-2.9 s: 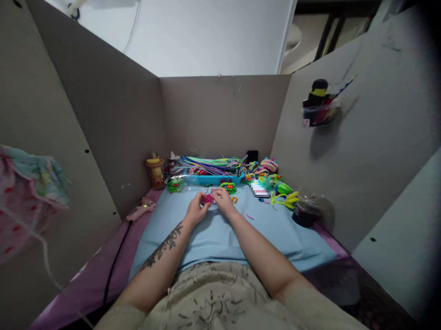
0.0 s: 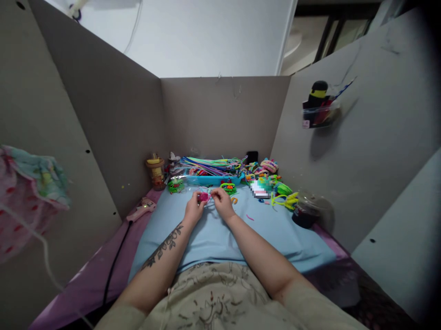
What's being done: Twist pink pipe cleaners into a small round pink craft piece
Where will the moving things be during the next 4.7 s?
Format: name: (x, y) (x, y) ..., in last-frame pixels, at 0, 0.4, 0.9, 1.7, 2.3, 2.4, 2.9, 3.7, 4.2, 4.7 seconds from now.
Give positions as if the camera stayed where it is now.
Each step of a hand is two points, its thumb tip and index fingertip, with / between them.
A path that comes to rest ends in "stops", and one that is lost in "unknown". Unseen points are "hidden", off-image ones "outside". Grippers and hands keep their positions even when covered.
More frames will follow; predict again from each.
right hand: (215, 195)/(211, 196) (213, 198)/(210, 196) (213, 196)/(213, 194) (213, 200)/(213, 195) (212, 203)/(205, 192) (211, 203)/(203, 193) (211, 206)/(200, 197) (210, 197)/(209, 196) (211, 198)/(210, 199) (213, 195)/(210, 193)

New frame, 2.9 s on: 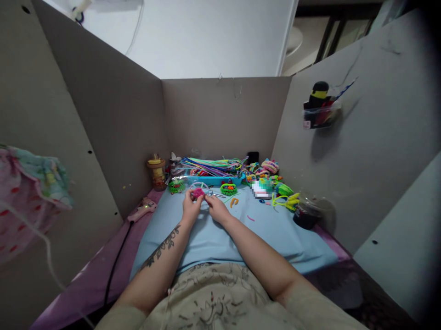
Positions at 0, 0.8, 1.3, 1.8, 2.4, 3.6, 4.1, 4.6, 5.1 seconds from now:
round pink pipe cleaner piece on a white ring frame: (198, 193) (203, 195) (205, 197) (199, 194) (198, 195) (207, 200) (209, 199) (210, 196) (207, 196)
left hand: (202, 195)/(197, 191) (207, 199)/(204, 194) (208, 201)/(205, 195) (204, 197)/(199, 192) (204, 197)/(198, 193) (210, 202)/(211, 199) (207, 200)/(204, 192) (210, 201)/(206, 199) (207, 200)/(204, 199)
right hand: (211, 206)/(201, 198) (211, 197)/(209, 197) (212, 198)/(210, 199) (214, 196)/(210, 193) (208, 199)/(208, 201) (215, 194)/(214, 197) (214, 194)/(213, 197) (216, 192)/(216, 197) (213, 194)/(213, 198)

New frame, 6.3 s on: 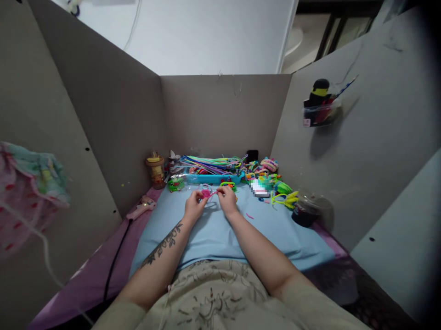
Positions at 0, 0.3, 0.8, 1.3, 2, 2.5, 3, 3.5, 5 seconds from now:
right hand: (219, 192)/(216, 192) (217, 191)/(214, 191) (215, 193)/(212, 194) (211, 194)/(211, 194) (210, 195)/(211, 195) (208, 200)/(203, 192) (208, 199)/(203, 196) (210, 195)/(209, 196) (213, 193)/(213, 195)

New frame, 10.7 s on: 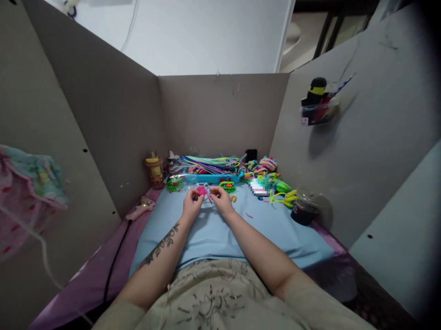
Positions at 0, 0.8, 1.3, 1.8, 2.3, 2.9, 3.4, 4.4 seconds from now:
round pink pipe cleaner piece on a white ring frame: (201, 192) (204, 193) (205, 193) (206, 195) (208, 197) (207, 193) (205, 194) (198, 191)

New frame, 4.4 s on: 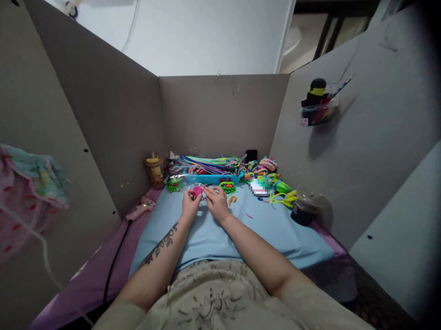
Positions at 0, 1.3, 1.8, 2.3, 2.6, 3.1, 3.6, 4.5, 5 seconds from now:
round pink pipe cleaner piece on a white ring frame: (198, 191) (205, 195) (204, 195) (204, 193) (203, 194) (204, 194) stops
left hand: (202, 195)/(195, 193) (207, 200)/(202, 196) (206, 199)/(203, 196) (206, 197)/(201, 195) (206, 197)/(201, 196) (207, 198)/(202, 197) (209, 200)/(205, 199) (205, 199)/(202, 195) (203, 195)/(196, 194)
right hand: (207, 198)/(201, 189) (210, 197)/(209, 197) (209, 197)/(209, 199) (210, 198)/(208, 194) (210, 196)/(208, 195) (208, 197)/(211, 197) (210, 195)/(214, 198) (210, 194)/(212, 197) (209, 196)/(211, 198)

